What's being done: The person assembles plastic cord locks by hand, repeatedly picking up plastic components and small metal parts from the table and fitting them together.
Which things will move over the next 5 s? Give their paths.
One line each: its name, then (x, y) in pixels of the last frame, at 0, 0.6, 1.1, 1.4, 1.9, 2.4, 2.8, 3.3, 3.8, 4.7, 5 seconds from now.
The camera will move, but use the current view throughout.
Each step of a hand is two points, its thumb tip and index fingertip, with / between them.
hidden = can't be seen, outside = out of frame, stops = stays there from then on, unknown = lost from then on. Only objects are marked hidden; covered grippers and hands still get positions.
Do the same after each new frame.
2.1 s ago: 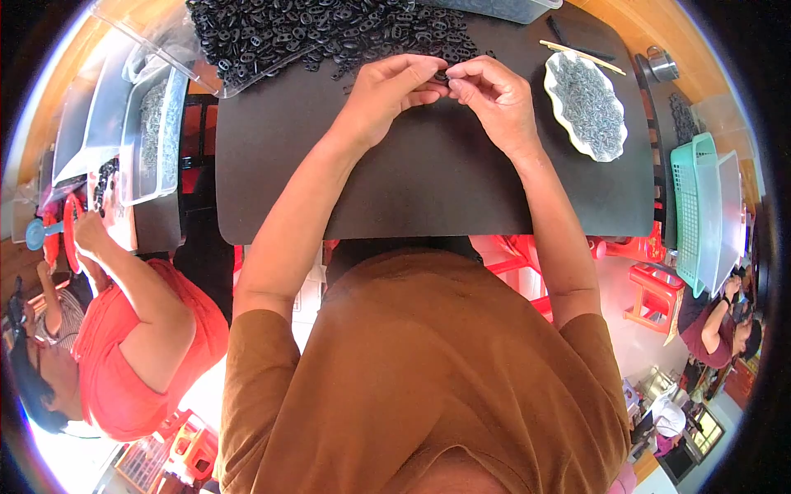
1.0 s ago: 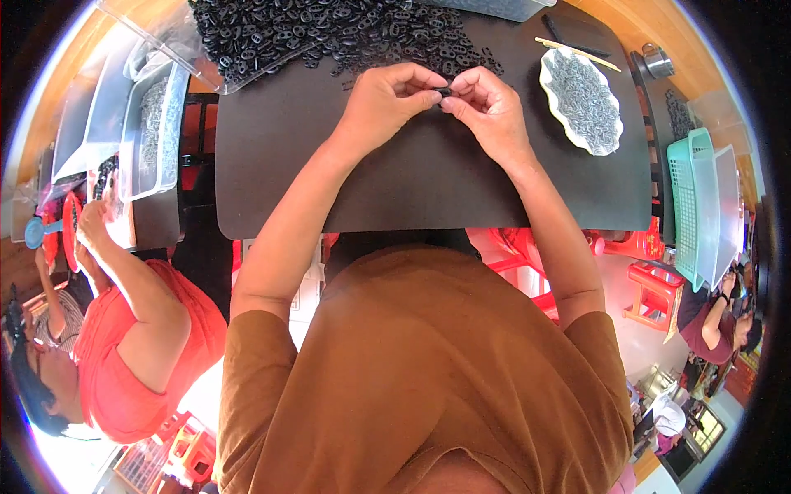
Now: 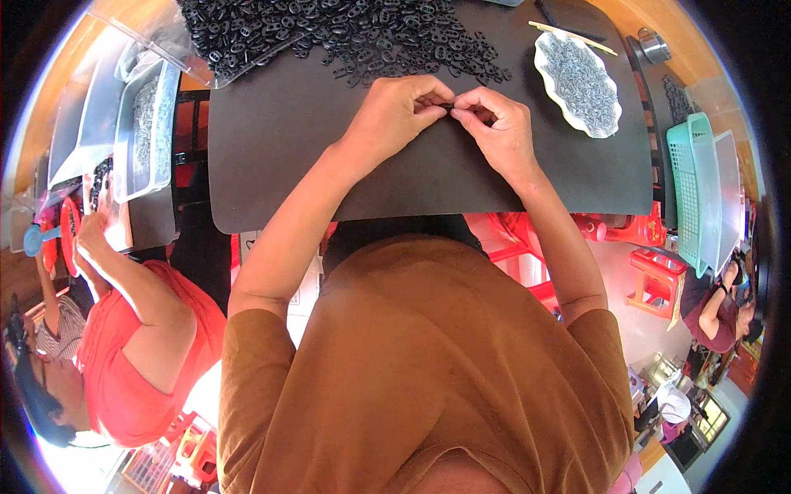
left hand: (442, 109)/(445, 102) (441, 115)/(445, 109) (433, 105)/(437, 96) (547, 338)/(548, 343) outside outside outside (508, 225)/(523, 242) (404, 90)/(413, 70) (429, 69)/(433, 63) (418, 74)/(420, 69)
right hand: (455, 113)/(458, 104) (458, 118)/(462, 114) (461, 108)/(461, 99) outside (427, 29)/(421, 21) (419, 34)/(417, 24) (419, 23)/(415, 13) (418, 36)/(409, 24) (433, 41)/(433, 42) (574, 74)/(570, 65) (579, 78)/(579, 75)

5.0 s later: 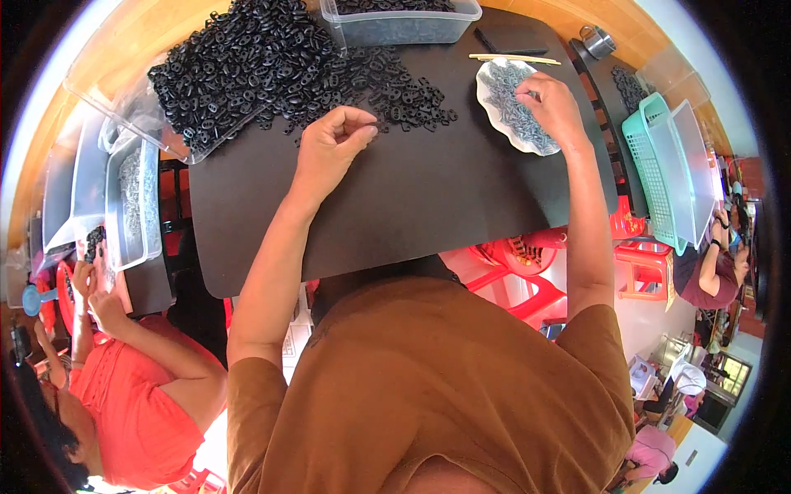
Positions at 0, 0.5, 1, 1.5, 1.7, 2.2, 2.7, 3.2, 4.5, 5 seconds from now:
black plastic cord lock plunger: (376, 125) (387, 130) (386, 128) (386, 132) (387, 131) (388, 134) (384, 120) (387, 127) (404, 122) (396, 140)
left hand: (369, 131)/(370, 125) (380, 133)/(381, 126) (377, 132)/(380, 123) (379, 133)/(381, 125) (378, 132)/(380, 124) (381, 134)/(384, 130) (376, 124)/(375, 120) (381, 127)/(379, 125) (371, 106)/(378, 102) (391, 131)/(388, 136)
right hand: (523, 99)/(523, 95) (410, 131)/(413, 124) (400, 124)/(402, 124) (395, 129)/(398, 126) (396, 126)/(399, 123) (390, 130)/(400, 128) (395, 118)/(389, 111) (388, 126)/(391, 126) (409, 122)/(408, 113) (399, 140)/(400, 133)

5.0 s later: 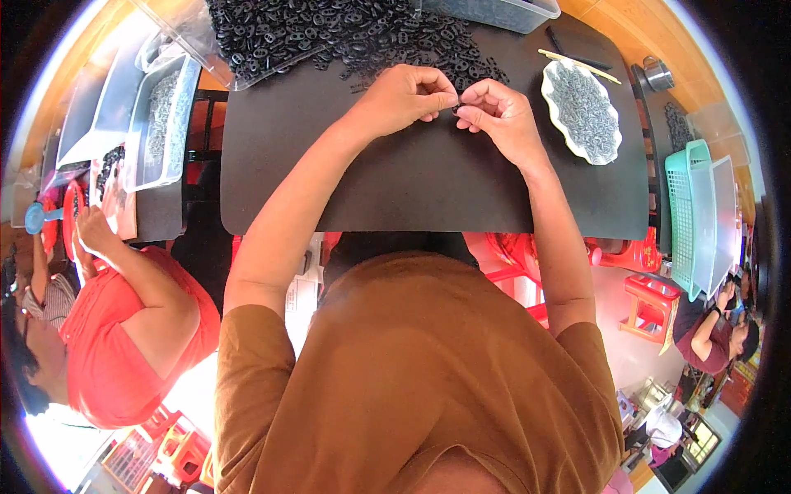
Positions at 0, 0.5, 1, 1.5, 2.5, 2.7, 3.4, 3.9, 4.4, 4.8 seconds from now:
black plastic cord lock plunger: (456, 110) (454, 104) (438, 90) (440, 93) (434, 94) (436, 94) (440, 119) stops
black oval cord lock housing: hidden (429, 90) (428, 85) (417, 83) (429, 90) (431, 90) (438, 119) stops
left hand: (455, 100)/(449, 105) (426, 95)/(434, 80) (417, 93)/(423, 79) (415, 96)/(417, 74) (425, 96)/(423, 83) (427, 98)/(424, 86) (430, 122)/(432, 112) stops
right hand: (460, 111)/(461, 105) (460, 106)/(458, 99) (445, 92)/(444, 86) (442, 97)/(442, 91) (432, 107)/(438, 101) (433, 106)/(440, 101) (443, 127)/(446, 115) (447, 123)/(450, 117) (447, 123)/(451, 120) (449, 123)/(453, 122)

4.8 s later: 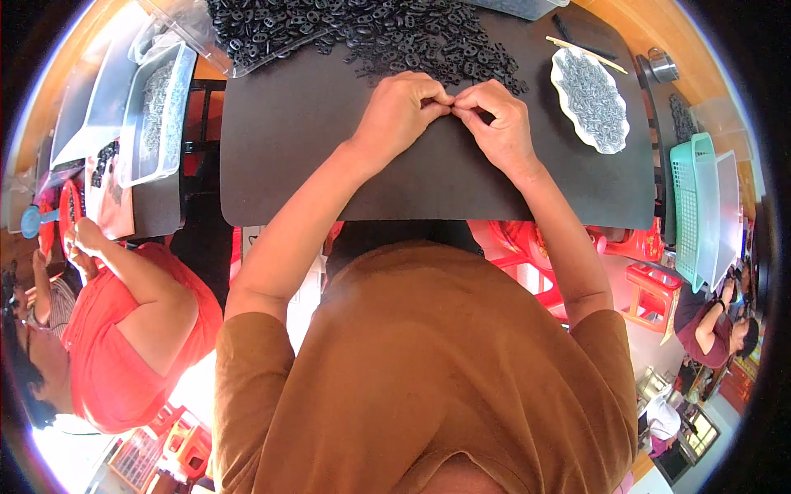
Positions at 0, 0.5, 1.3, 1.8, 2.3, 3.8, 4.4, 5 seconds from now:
black plastic cord lock plunger: hidden hidden hidden hidden (429, 49) (444, 71) stops
left hand: (444, 106)/(445, 99) (443, 108)/(446, 101) (431, 95)/(431, 91) (439, 73)/(442, 64) (422, 53)/(421, 48) (440, 74)/(440, 71) (446, 82)/(445, 83) (442, 72)/(444, 79)
right hand: (459, 108)/(463, 107) (460, 108)/(462, 109) outside (578, 90)/(578, 84) (584, 96)/(583, 91) (450, 69)/(454, 60) (452, 78)/(448, 73) (453, 73)/(449, 67)

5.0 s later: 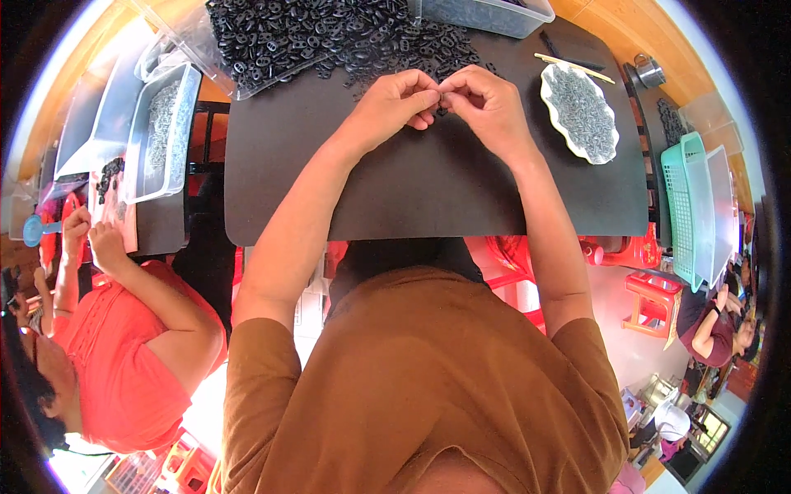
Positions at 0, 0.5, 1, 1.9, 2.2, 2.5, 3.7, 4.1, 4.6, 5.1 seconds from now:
black plastic cord lock plunger: (440, 95) (442, 93) (449, 102) (446, 99) (447, 103) (446, 100) (437, 78) (439, 80) stops
left hand: (438, 95)/(439, 101) (437, 91)/(439, 96) (444, 97)/(443, 96) (439, 97)/(440, 97) (439, 100)/(441, 95) (439, 96)/(439, 91) (426, 75)/(425, 77) (433, 80)/(440, 80) (428, 78)/(428, 75) (428, 80)/(432, 78)
right hand: (448, 95)/(445, 89) (449, 95)/(446, 87) (453, 104)/(454, 90) (448, 99)/(451, 93) (448, 102)/(450, 96) (453, 101)/(449, 94) (443, 78)/(443, 79) (443, 82)/(449, 78) (451, 75)/(449, 72) (451, 77)/(446, 72)

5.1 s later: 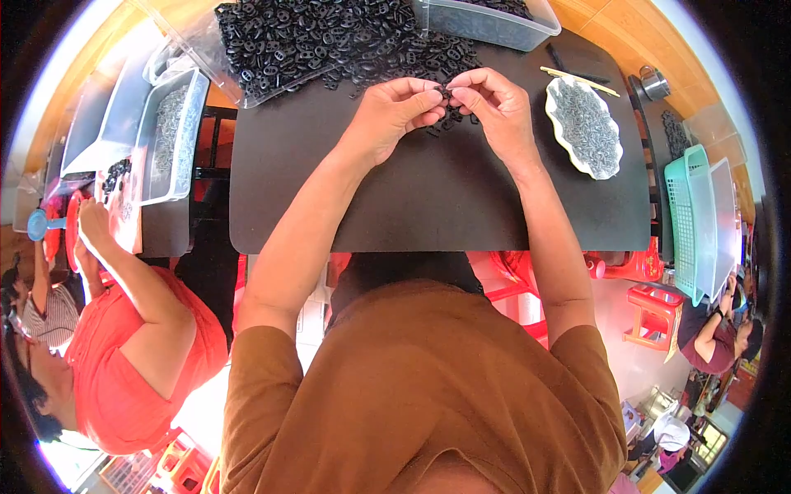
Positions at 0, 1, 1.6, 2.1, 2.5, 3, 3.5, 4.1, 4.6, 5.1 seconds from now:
black plastic cord lock plunger: (450, 94) (446, 98) (450, 98) (452, 96) (450, 100) (444, 87) (473, 103) (479, 104) (476, 96) (471, 95)
left hand: (434, 94)/(438, 91) (440, 99)/(439, 99) (439, 98)/(445, 94) (438, 97)/(438, 83) (443, 105)/(443, 94) (440, 93)/(441, 85) (431, 134)/(434, 123) (413, 104)/(413, 97) (438, 85)/(437, 76) (449, 88)/(456, 84)
right hand: (457, 91)/(452, 86) (449, 96)/(452, 96) (454, 99)/(454, 93) (461, 101)/(455, 90) (456, 98)/(456, 97) (450, 93)/(450, 92) (478, 101)/(477, 99) (481, 103)/(482, 97) (477, 101)/(478, 92) (475, 99)/(471, 86)

